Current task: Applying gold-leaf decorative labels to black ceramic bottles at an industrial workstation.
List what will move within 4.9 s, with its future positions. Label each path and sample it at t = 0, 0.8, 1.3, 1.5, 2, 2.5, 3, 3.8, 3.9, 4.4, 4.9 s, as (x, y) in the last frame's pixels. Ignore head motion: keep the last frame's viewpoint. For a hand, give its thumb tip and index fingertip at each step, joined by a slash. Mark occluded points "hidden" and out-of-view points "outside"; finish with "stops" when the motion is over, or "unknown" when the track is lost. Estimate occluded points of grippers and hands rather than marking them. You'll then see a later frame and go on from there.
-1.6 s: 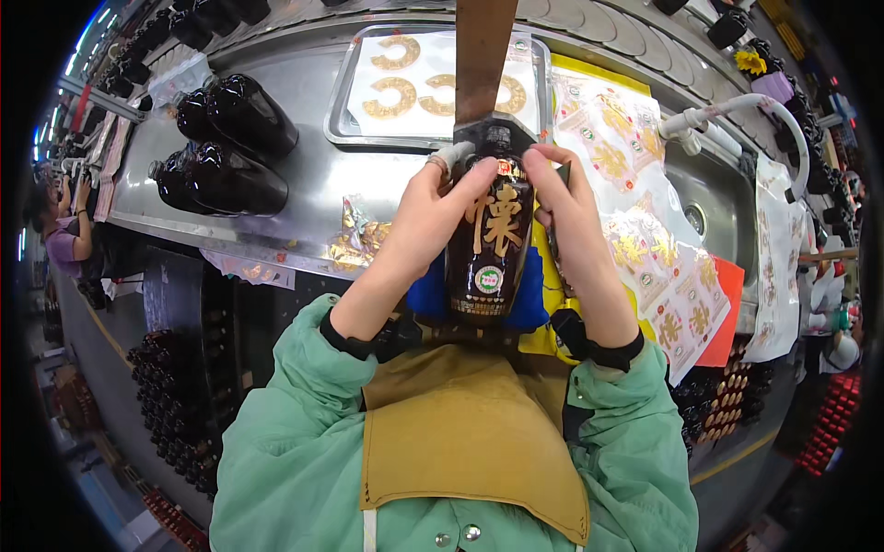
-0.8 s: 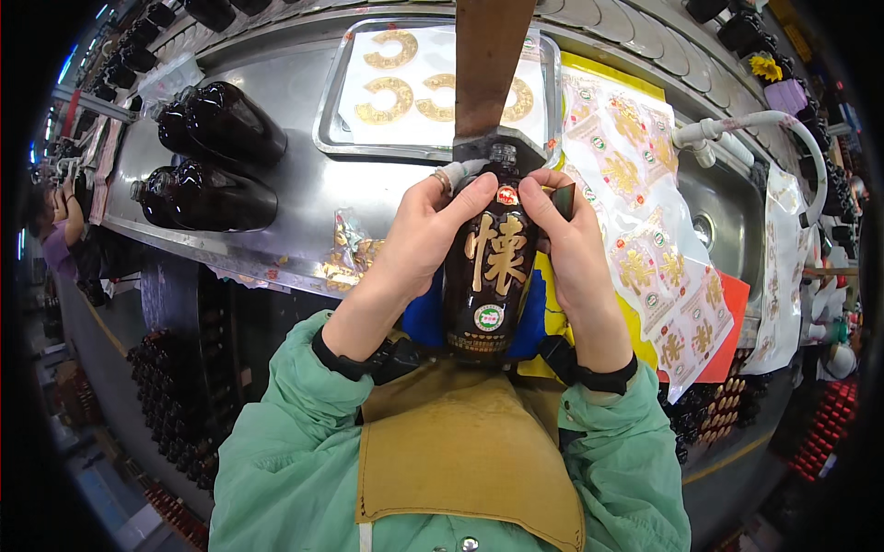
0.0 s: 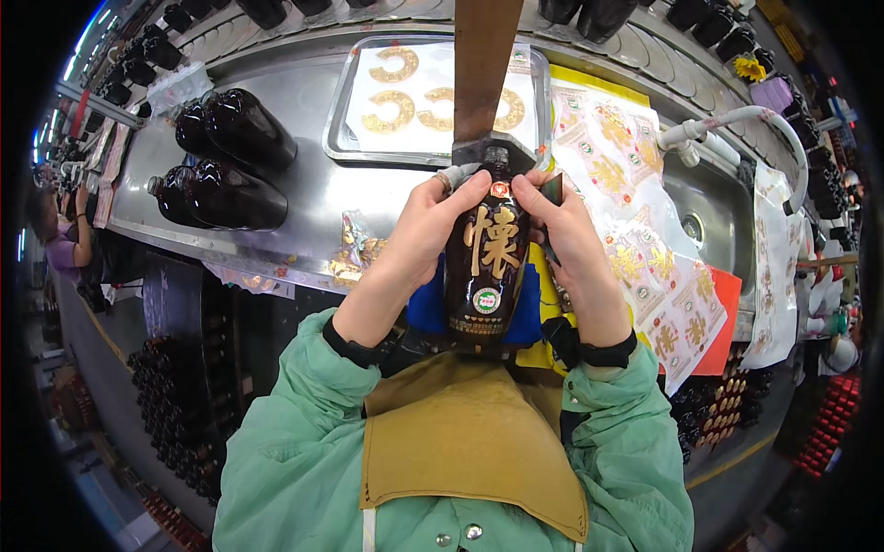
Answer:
dark green squeegee: (551, 190) (561, 177) (503, 236) (510, 251) (506, 173) (553, 160) (526, 228) (448, 355) (447, 359) (492, 325) (532, 293)
left hand: (484, 173)/(493, 179) (477, 213)/(492, 166) (439, 280)/(434, 181) (426, 295)/(453, 197) (479, 292)/(448, 175) (516, 290)/(484, 203) (518, 294)/(481, 196) (353, 268)/(405, 211) (351, 272)/(408, 214) (337, 280)/(407, 228) (446, 287)/(445, 242)
right hand: (513, 181)/(518, 182) (559, 160)/(561, 143) (503, 275)/(482, 264) (508, 250)/(507, 225) (516, 166)/(508, 148) (555, 156)/(558, 135) (537, 226)/(543, 202) (478, 355)/(452, 350) (485, 366)/(461, 357) (450, 383)/(440, 368) (526, 302)/(543, 279)

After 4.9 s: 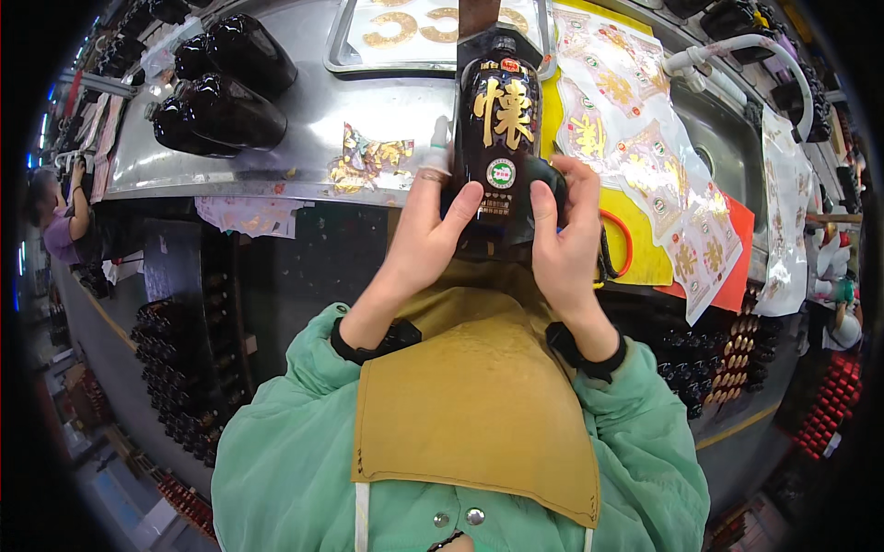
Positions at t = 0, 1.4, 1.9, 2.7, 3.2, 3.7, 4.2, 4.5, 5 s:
dark green squeegee: (547, 182) (515, 178) (532, 147) (556, 101) (565, 108) (593, 97) (539, 63) (492, 94) (481, 64)
left hand: (455, 175)/(452, 138) (470, 233)/(452, 184) (483, 219)/(441, 147) (525, 214)/(475, 116) (544, 204)/(492, 117) (545, 178)/(511, 106) (520, 139)/(470, 100) (429, 108)/(434, 113) (339, 114)/(386, 110)
right hand: (542, 191)/(558, 169) (546, 209)/(537, 192) (497, 187)/(478, 173) (564, 102)/(569, 87) (565, 96)/(573, 86) (606, 90)/(607, 72) (547, 62)/(539, 40) (520, 72)/(503, 51) (492, 87)/(475, 68)

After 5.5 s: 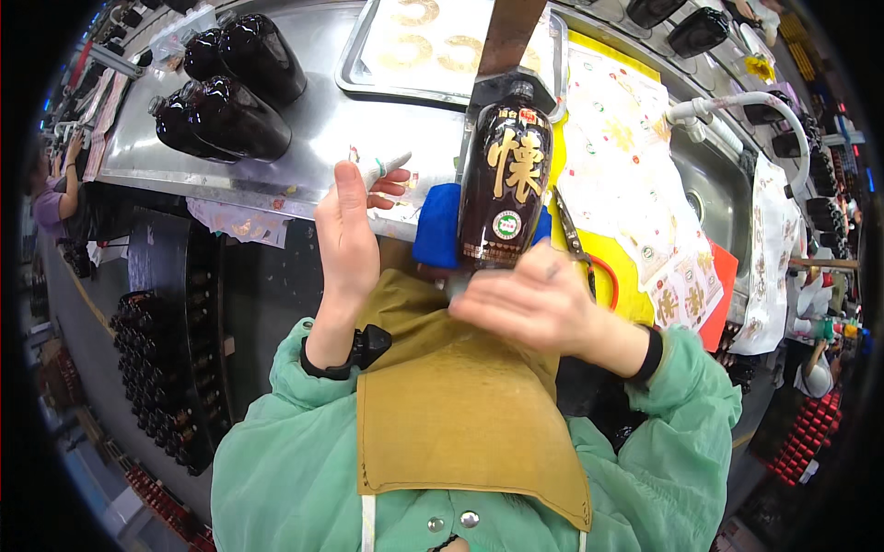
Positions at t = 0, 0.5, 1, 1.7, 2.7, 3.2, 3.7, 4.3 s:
dark green squeegee: (461, 286) (521, 213) (485, 291) (584, 110) (602, 154) (520, 93) (516, 97) (512, 101)
left hand: (339, 163)/(403, 157) (370, 219)/(431, 180) (421, 318)/(437, 205) (420, 304)/(425, 190) (522, 251)/(531, 176) (456, 141)/(456, 127) (341, 150)/(423, 123) (400, 145)/(449, 125)
right hand: (500, 274)/(478, 267) (530, 246)/(514, 235) (520, 294)/(506, 292) (578, 127)/(580, 119) (606, 159)/(621, 137) (536, 128)/(533, 107) (469, 233)/(454, 213) (526, 109)/(526, 89)

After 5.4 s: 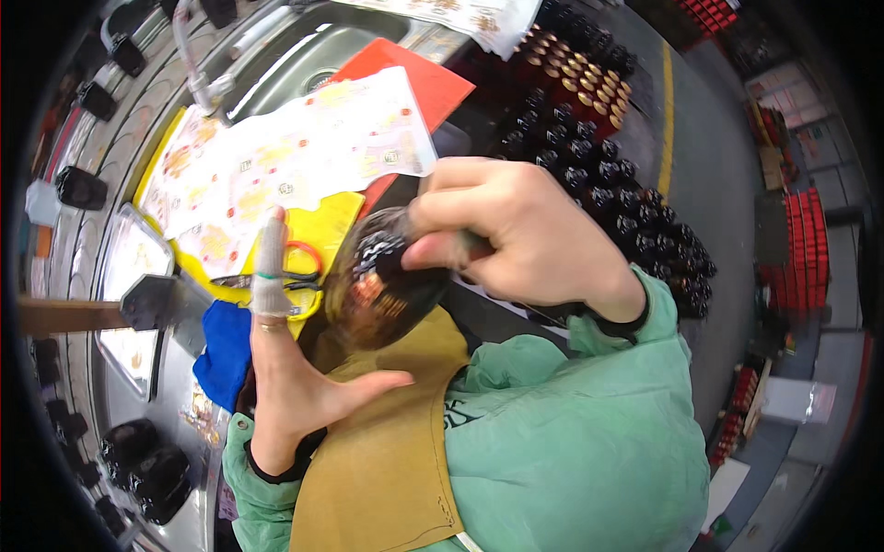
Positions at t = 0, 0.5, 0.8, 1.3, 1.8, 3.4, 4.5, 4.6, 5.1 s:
black ceramic bottle: (387, 280) (581, 235) hidden hidden hidden hidden hidden hidden hidden
black ceramic bottle: (160, 483) (160, 483) (158, 482) (153, 480) (166, 464) (206, 327) (210, 331) (208, 329) (199, 330)
dark green squeegee: (472, 246) (473, 180) (473, 154) (473, 123) (201, 331) (241, 302) hidden hidden (104, 286)
gold character decal label: hidden hidden hidden hidden hidden hidden (287, 87) (235, 103) (142, 350)
left hand: (388, 360)/(273, 238) (242, 302)/(200, 252) (247, 323)/(204, 287) (142, 458)/(137, 507) (162, 447)/(141, 479) (179, 344)/(183, 332) (180, 340)/(178, 329) (178, 339)/(178, 327) (144, 370)/(169, 331)
right hand: (428, 258)/(438, 239) (593, 234)/(595, 235) (599, 230)/(602, 231) (452, 120)/(449, 112) (199, 342)/(176, 344) (256, 334)/(204, 296) (265, 75)/(269, 67) (226, 87)/(222, 86) (115, 319)/(112, 324)

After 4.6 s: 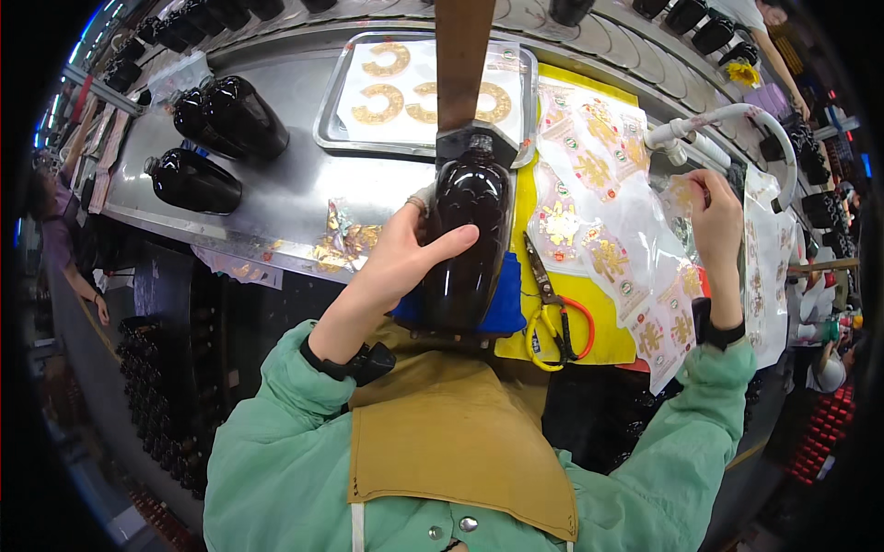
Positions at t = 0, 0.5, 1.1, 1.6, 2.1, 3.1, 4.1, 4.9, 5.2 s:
dark green squeegee: hidden (606, 196) (537, 194) (540, 199) (548, 205) (538, 236) (552, 206) (483, 182) (496, 242)
gold character decal label: (681, 197) (515, 254) (475, 236) (476, 234) (475, 234) (477, 236) (478, 234) (477, 238) (473, 231)
left hand: (474, 230)/(459, 198) (409, 181)/(456, 192) (470, 281)/(447, 200) (475, 279)/(452, 205) (467, 268)/(449, 198) (461, 246)/(441, 198) (467, 249)/(446, 205) (476, 255)/(452, 206) (418, 222)/(430, 195)
right hand: (694, 184)/(693, 178) (547, 199)/(530, 184) (483, 183)/(500, 162) (484, 188)/(502, 161) (500, 187)/(508, 164) (489, 221)/(512, 180) (536, 206)/(549, 162) (503, 190)/(486, 171) (505, 280)/(482, 270)

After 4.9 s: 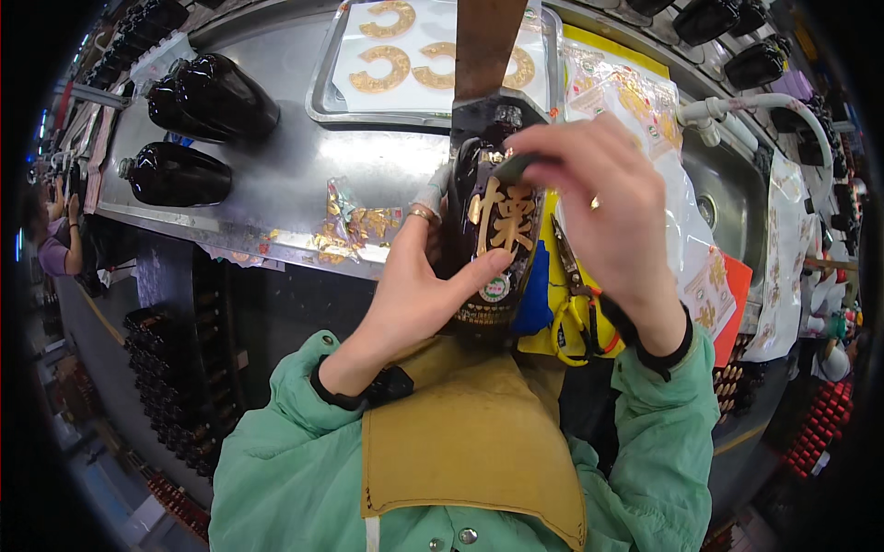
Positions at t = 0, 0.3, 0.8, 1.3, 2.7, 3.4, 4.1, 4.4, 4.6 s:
black ceramic bottle: (493, 232) (495, 230) (498, 241) stops
dark green squeegee: (517, 168) (530, 239) (589, 274) (548, 241) (553, 275) (555, 270) (568, 259) (587, 230) (509, 300)
left hand: (504, 251)/(472, 188) (434, 213)/(445, 176) (508, 285)/(463, 184) (508, 294)/(474, 196) (485, 278)/(470, 236) (463, 278)/(463, 232) (450, 272)/(452, 217) (437, 261)/(449, 221) (371, 258)/(442, 213)
right hand: (541, 178)/(522, 156) (538, 282)/(513, 274) (601, 280)/(612, 267) (568, 248)/(560, 227) (496, 297)/(527, 228) (497, 298)/(527, 233) (526, 273)/(546, 214) (600, 241)/(599, 207) (493, 340)/(475, 335)

